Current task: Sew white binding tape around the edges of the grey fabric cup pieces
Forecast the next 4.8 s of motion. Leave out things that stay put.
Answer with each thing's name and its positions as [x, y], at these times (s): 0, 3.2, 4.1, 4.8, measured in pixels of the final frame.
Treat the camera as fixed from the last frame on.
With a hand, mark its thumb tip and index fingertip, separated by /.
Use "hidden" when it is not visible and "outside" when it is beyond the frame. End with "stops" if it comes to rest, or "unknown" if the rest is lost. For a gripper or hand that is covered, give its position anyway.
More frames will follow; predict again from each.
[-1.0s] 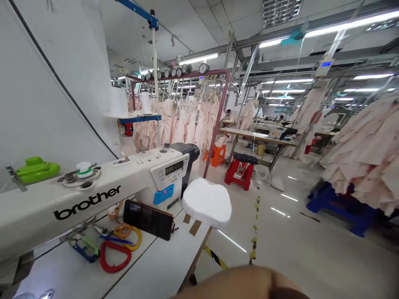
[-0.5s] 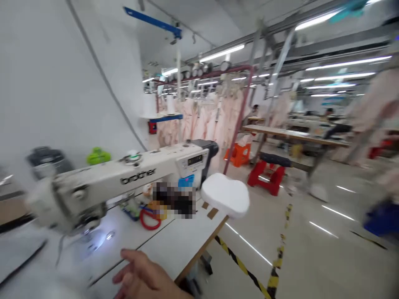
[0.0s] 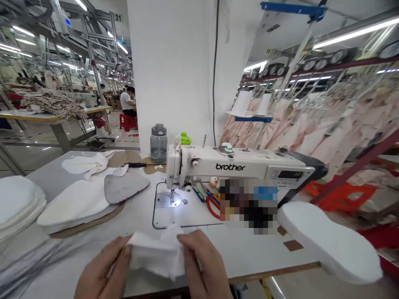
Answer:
white fabric cup piece: hidden [255, 212] [298, 228] [298, 228]
right hand: [189, 248]/[179, 242] [270, 205]/[263, 207] [184, 238]/[183, 247] [187, 241]/[188, 252]

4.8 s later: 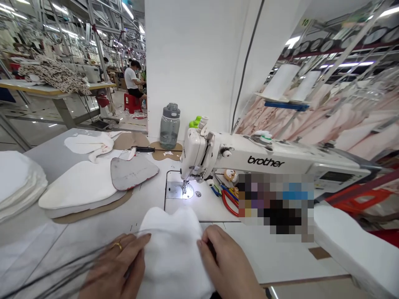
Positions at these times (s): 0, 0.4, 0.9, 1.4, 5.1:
left hand: [139, 252]/[149, 237] [148, 251]/[152, 235] [149, 250]/[153, 238] unknown
right hand: [202, 238]/[205, 249] [201, 229]/[197, 228] [200, 220]/[198, 226] [190, 239]/[185, 218] unknown

